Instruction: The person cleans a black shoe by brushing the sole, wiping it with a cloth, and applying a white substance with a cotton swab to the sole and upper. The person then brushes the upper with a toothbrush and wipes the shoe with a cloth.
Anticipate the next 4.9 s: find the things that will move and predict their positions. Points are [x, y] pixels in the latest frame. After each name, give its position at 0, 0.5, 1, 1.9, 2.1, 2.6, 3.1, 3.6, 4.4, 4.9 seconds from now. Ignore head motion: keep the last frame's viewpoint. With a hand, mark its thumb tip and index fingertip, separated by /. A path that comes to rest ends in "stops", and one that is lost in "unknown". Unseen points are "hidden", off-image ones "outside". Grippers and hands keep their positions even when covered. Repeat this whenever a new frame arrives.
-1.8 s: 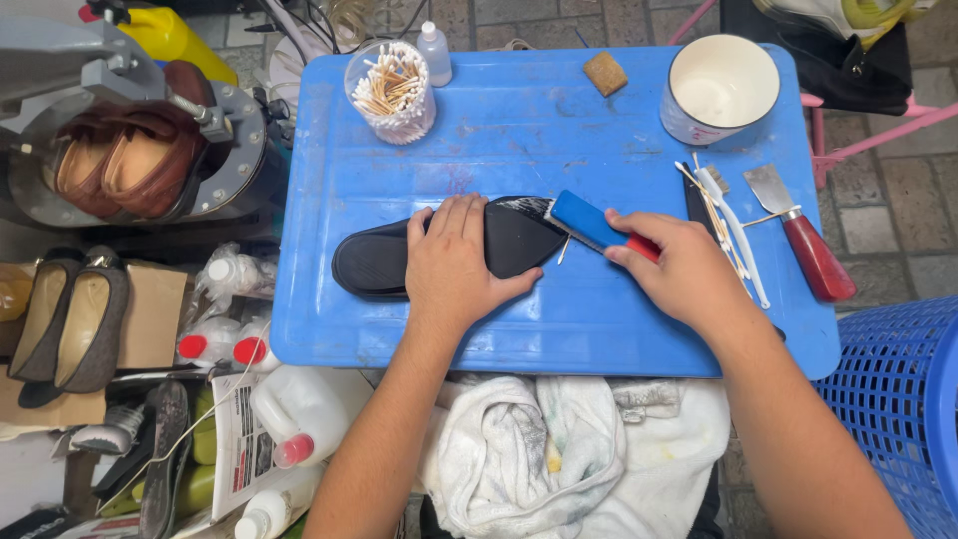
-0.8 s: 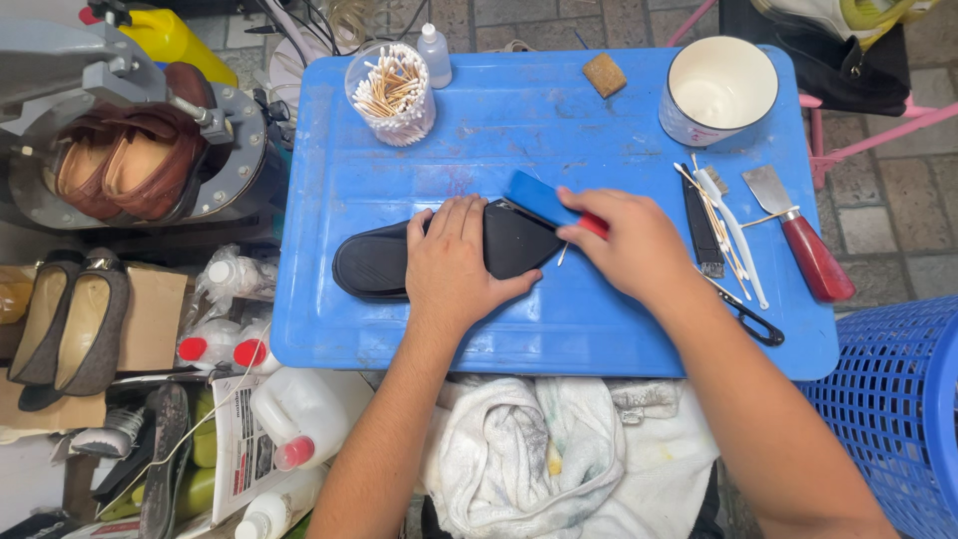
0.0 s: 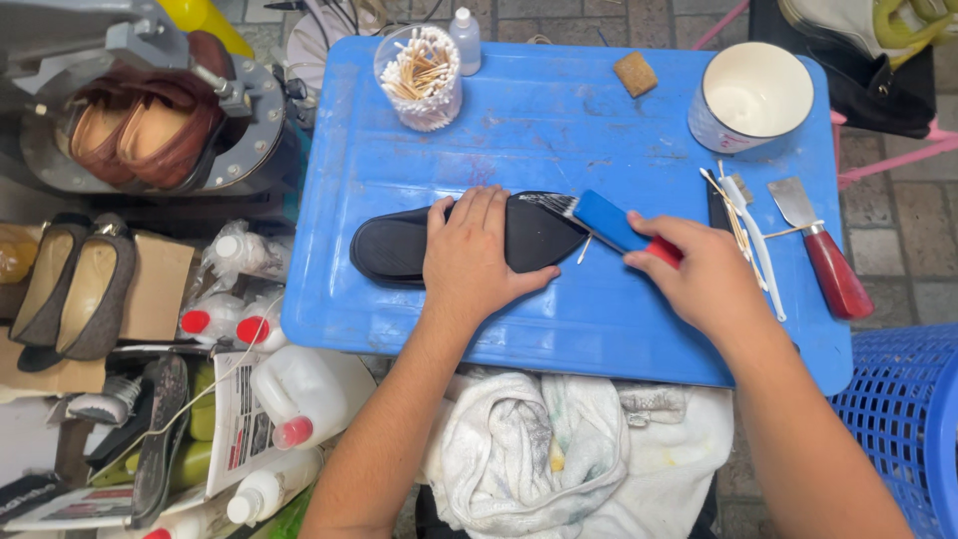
blue brush with red handle: [629, 234] [585, 204] [576, 191] [675, 152] [668, 151] [699, 138] [705, 142] [802, 148] [593, 214] [574, 233]
wooden cotton swab: [584, 250] [584, 250] [584, 250] [584, 250] [584, 250] [579, 236] [604, 248] [711, 179] hidden hidden
left hand: [554, 274]/[500, 191] [554, 273]/[500, 189] [554, 275]/[504, 189] [583, 272]/[574, 228] [606, 263]/[587, 261] [579, 278]/[583, 254] [602, 265]/[587, 276] [727, 210]/[717, 209] [567, 267]/[507, 188] [569, 262]/[511, 187]
right hand: [625, 263]/[635, 220] [583, 232]/[587, 195] [575, 216]/[581, 188] [665, 181]/[686, 150] [658, 181]/[680, 151] [682, 173]/[705, 143] [690, 177]/[711, 149] [758, 184]/[812, 164] [592, 237]/[597, 206] [576, 258]/[583, 229]

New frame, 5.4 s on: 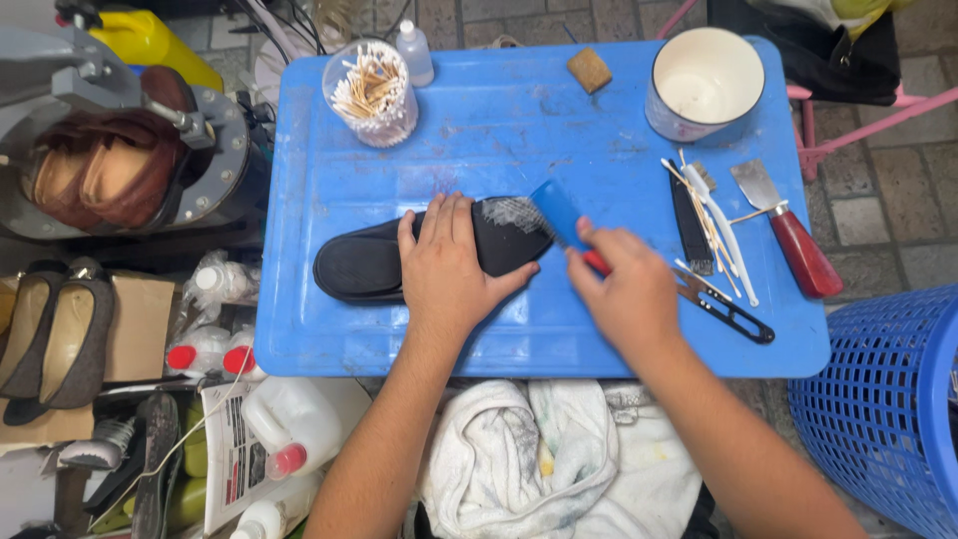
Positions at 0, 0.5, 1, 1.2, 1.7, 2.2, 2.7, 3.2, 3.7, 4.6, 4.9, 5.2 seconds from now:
blue brush with red handle: [573, 232] [625, 197] [678, 217] stops
wooden cotton swab: hidden hidden hidden hidden [685, 169] [568, 243] [563, 245] [526, 225] [506, 212] [567, 241] [562, 242] [534, 231]
right hand: [571, 255]/[581, 229] [623, 224]/[639, 190] [708, 189]/[708, 179] [678, 183]/[684, 171] [685, 178]/[693, 176] [562, 249]/[571, 241] [564, 251]/[570, 244] [532, 229]/[542, 226] [513, 222]/[522, 216] [566, 247]/[572, 240] [562, 248]/[571, 242] [540, 237]/[550, 234]

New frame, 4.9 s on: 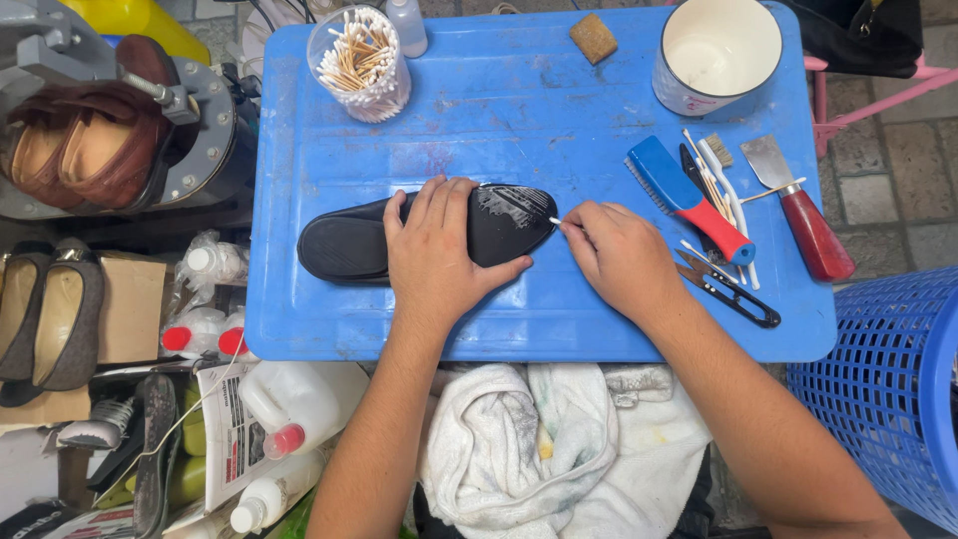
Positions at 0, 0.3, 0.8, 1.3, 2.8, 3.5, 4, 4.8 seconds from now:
wooden cotton swab: [566, 225] [537, 213] [512, 197] [567, 195] [530, 203] [575, 214] [571, 211] [518, 177]
right hand: [566, 232]/[575, 225] [543, 219]/[553, 216] [519, 205]/[530, 204] [564, 199]/[570, 194] [534, 210]/[541, 205] [567, 221]/[574, 213] [566, 219]/[571, 209] [523, 185]/[528, 179]

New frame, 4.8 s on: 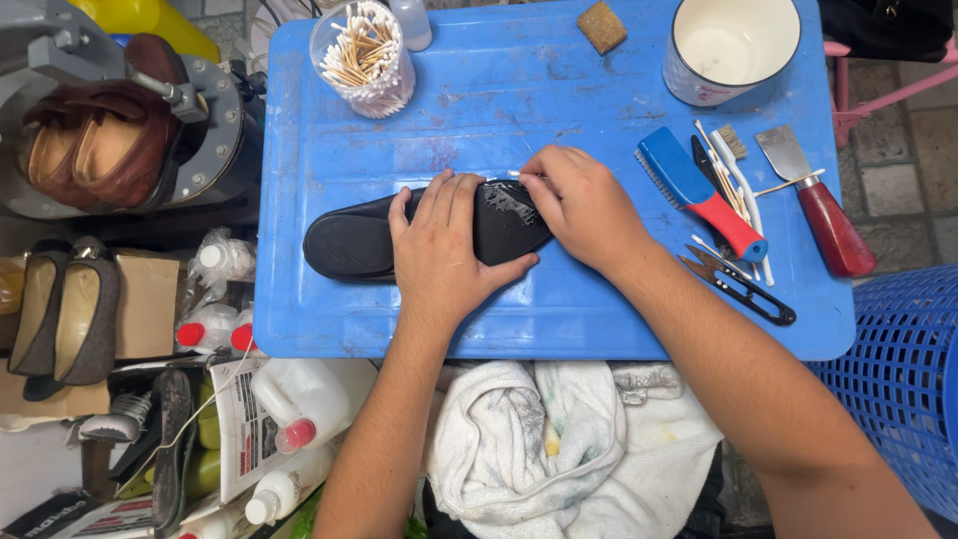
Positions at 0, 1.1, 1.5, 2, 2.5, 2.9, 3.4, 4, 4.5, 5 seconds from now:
stained white towel: [527, 443] [583, 384] [527, 356] [537, 364] [530, 361] [539, 369] [537, 366] [534, 397] [512, 416] [533, 403]
left hand: [534, 260]/[476, 179] [485, 287]/[458, 184] [471, 252]/[460, 193] [474, 286]/[463, 191] [489, 255]/[467, 188] [485, 291]/[463, 190] [492, 286]/[462, 193] [481, 296]/[449, 206] [479, 298]/[436, 199] [496, 296]/[445, 187]
right hand: [529, 183]/[535, 177] [625, 307]/[661, 279] [486, 256]/[477, 188] [527, 256]/[516, 226] [511, 262]/[498, 188] [557, 268]/[536, 212] [565, 273]/[566, 205] [551, 336]/[564, 262] [521, 394]/[516, 313] [585, 280]/[617, 220]

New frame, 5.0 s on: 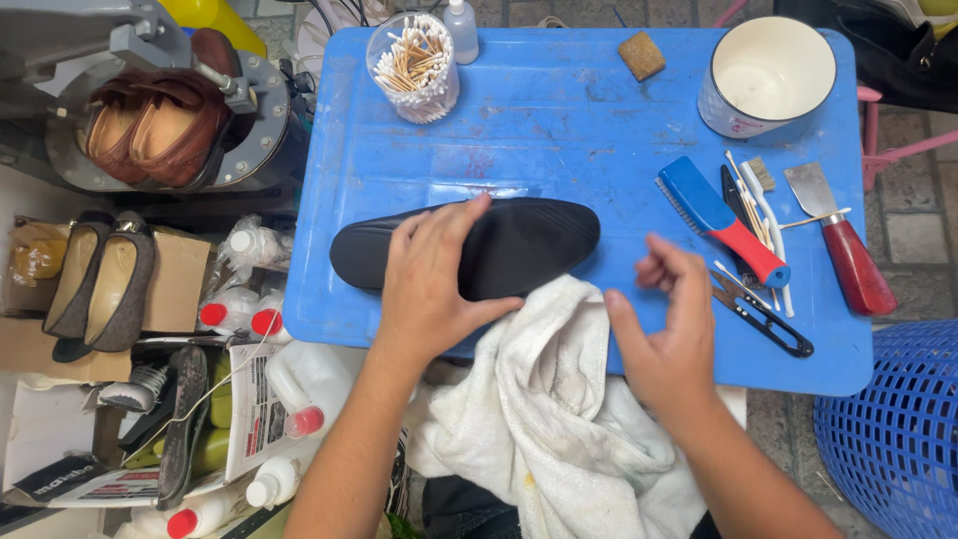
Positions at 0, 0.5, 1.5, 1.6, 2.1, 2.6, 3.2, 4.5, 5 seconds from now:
black shoe: [467, 249] [485, 263] [510, 226] [509, 225] [505, 224] [521, 225] stops
wooden cotton swab: hidden hidden hidden hidden hidden hidden [757, 196] [767, 84] [757, 96]
left hand: [518, 306]/[480, 195] [531, 318]/[473, 226] [465, 288]/[432, 221] [464, 287]/[432, 222] [470, 288]/[433, 226] [495, 267]/[468, 231] [488, 268]/[464, 230] [489, 272]/[462, 230] [496, 274]/[473, 226]
right hand: [609, 298]/[646, 241] [593, 271]/[591, 239] [590, 185]/[593, 146] [580, 196]/[592, 149] [571, 208]/[576, 155] [625, 202]/[630, 175] [738, 218]/[754, 214] [773, 79]/[789, 72] [756, 105]/[781, 100]

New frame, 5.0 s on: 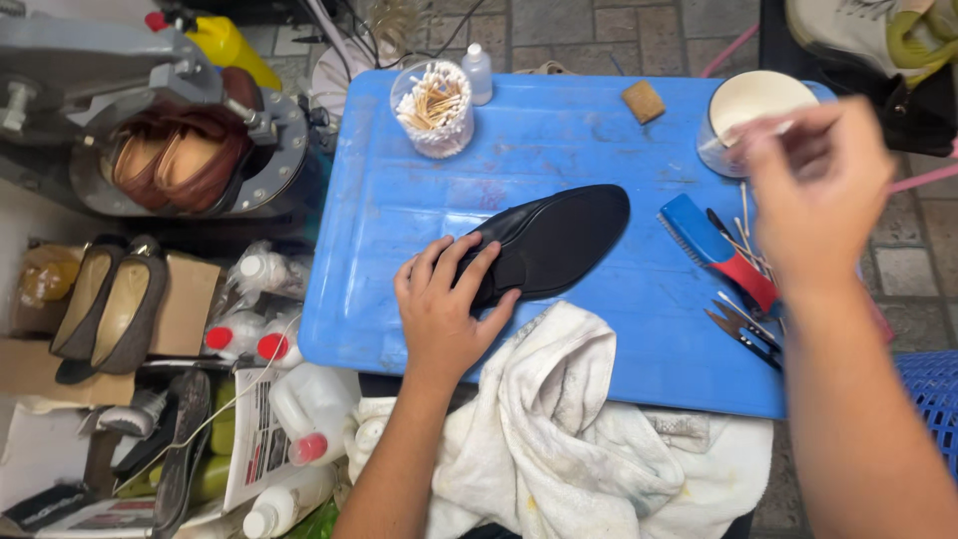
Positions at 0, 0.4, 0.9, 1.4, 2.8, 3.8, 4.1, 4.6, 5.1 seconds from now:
wooden cotton swab: [760, 135] [560, 265] [566, 267] [567, 270] [559, 268] [574, 269] [788, 132] [789, 130] [589, 254]
left hand: [513, 292]/[493, 245] [525, 303]/[489, 241] [537, 300]/[499, 233] [537, 290]/[503, 238] [543, 292]/[513, 241] [542, 296]/[512, 243] [535, 300]/[499, 249] [539, 304]/[501, 247] [541, 295]/[499, 237]
right hand: [760, 142]/[782, 139] [560, 270]/[575, 264] [565, 270]/[583, 270] [565, 270]/[589, 278] [560, 270]/[584, 279] [571, 270]/[596, 277] [763, 129]/[797, 133] [766, 125]/[790, 123] [588, 256]/[592, 259]

